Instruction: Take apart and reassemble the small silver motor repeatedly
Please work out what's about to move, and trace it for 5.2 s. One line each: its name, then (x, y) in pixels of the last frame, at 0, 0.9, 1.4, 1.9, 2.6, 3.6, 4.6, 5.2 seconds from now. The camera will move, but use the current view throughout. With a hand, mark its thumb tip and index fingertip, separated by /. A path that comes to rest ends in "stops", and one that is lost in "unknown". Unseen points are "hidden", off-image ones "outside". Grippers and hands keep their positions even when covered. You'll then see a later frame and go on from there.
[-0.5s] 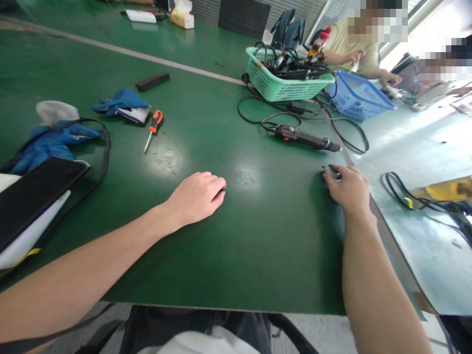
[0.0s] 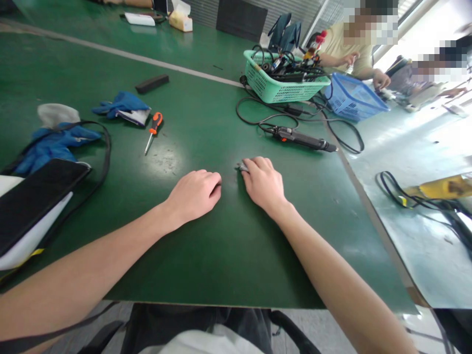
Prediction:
short silver motor with black shaft: (243, 167) (220, 173) (237, 193) (235, 190) (241, 194) stops
silver cylindrical motor with brass end: hidden (245, 183) (239, 169) stops
left hand: (217, 186)/(216, 189) (217, 177)/(218, 171) (231, 198)/(232, 191) (224, 195)/(225, 188) (228, 196)/(226, 196) stops
right hand: (246, 172)/(242, 164) (248, 189)/(243, 178) (239, 175)/(236, 163) (231, 196)/(229, 186) (233, 201)/(232, 194) (235, 201)/(233, 196) stops

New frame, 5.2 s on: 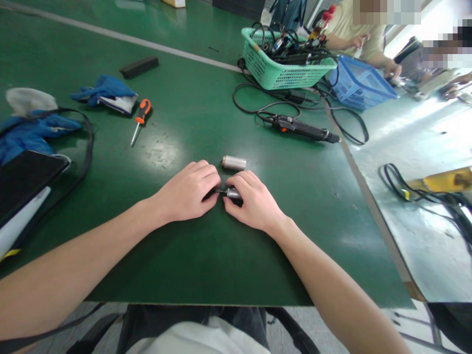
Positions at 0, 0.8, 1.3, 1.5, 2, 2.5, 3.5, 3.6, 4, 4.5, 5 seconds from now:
short silver motor with black shaft: (232, 193) (229, 194) (279, 174) (312, 163) (327, 166) stops
silver cylindrical motor with brass end: (235, 162) (235, 162) (235, 162) (235, 162) (235, 162) (235, 162) (232, 187) stops
right hand: (229, 198)/(226, 192) (229, 198)/(218, 191) (277, 177)/(268, 172) (308, 169)/(303, 162) (322, 168)/(319, 159) (233, 162)/(234, 144) (224, 194)/(222, 183) stops

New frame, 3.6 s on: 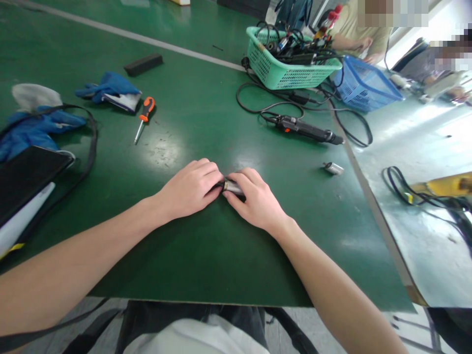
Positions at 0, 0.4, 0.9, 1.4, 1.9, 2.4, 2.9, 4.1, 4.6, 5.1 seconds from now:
silver cylindrical motor with brass end: (234, 187) (234, 188) (234, 187) (234, 187) (237, 187) (237, 188) (234, 189) hidden (306, 162) (225, 164)
left hand: (222, 186)/(220, 186) (221, 187)/(219, 187) (221, 187)/(219, 186) (220, 186)/(219, 187) (219, 186)/(217, 187) (221, 187)/(220, 189) (224, 188)/(217, 186) (221, 187)/(215, 186) (220, 186)/(217, 186) (213, 175)/(221, 163)
right hand: (227, 193)/(224, 182) (228, 193)/(224, 183) (227, 193)/(224, 183) (229, 192)/(225, 184) (231, 191)/(228, 182) (231, 191)/(227, 182) (230, 193)/(222, 184) (326, 163)/(329, 153) (300, 165)/(300, 155) (224, 170)/(218, 158)

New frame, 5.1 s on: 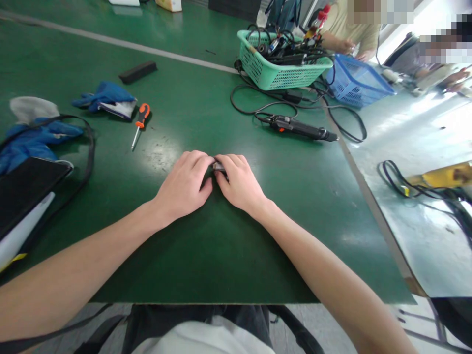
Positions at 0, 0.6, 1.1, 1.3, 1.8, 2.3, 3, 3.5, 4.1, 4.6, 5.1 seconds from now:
short silver motor with black shaft: hidden (232, 182) (231, 191) stops
left hand: (209, 177)/(216, 166) (211, 179)/(220, 166) (210, 179)/(220, 164) (211, 180)/(217, 171) (218, 194)/(216, 195) stops
right hand: (220, 172)/(213, 161) (233, 189)/(229, 181) (231, 197)/(226, 190) stops

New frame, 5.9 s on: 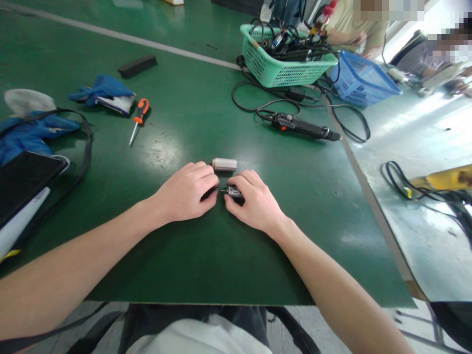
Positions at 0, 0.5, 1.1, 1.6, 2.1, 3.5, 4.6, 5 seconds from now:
short silver motor with black shaft: (235, 192) (234, 191) (234, 191) (233, 192) (230, 191) (332, 162) stops
silver cylindrical motor with brass end: (225, 164) (225, 164) (225, 164) (225, 164) (225, 164) (225, 164) (231, 192) (231, 192)
right hand: (228, 196)/(226, 190) (228, 196)/(226, 190) (228, 196)/(226, 190) (228, 196)/(226, 190) (230, 197)/(222, 194) (238, 169)/(232, 153) (225, 198)/(221, 187) (225, 197)/(221, 187)

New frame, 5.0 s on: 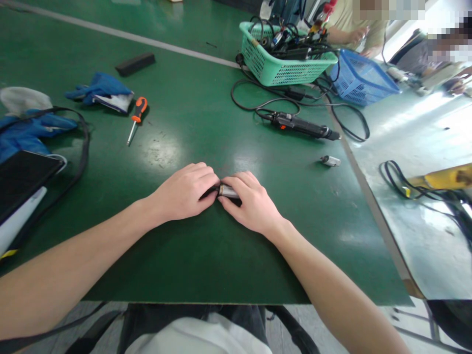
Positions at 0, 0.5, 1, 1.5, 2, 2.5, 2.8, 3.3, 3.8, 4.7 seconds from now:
silver cylindrical motor with brass end: (229, 192) (230, 191) (230, 191) (230, 190) (231, 191) (231, 191) (231, 190) (234, 189) (319, 171) hidden
right hand: (223, 197)/(219, 187) (224, 197)/(219, 187) (224, 196)/(220, 187) (224, 196)/(221, 184) (225, 196)/(221, 186) (225, 196)/(221, 187) (224, 196)/(221, 186) (239, 193)/(226, 189) (314, 173)/(308, 167) (321, 165)/(319, 161)

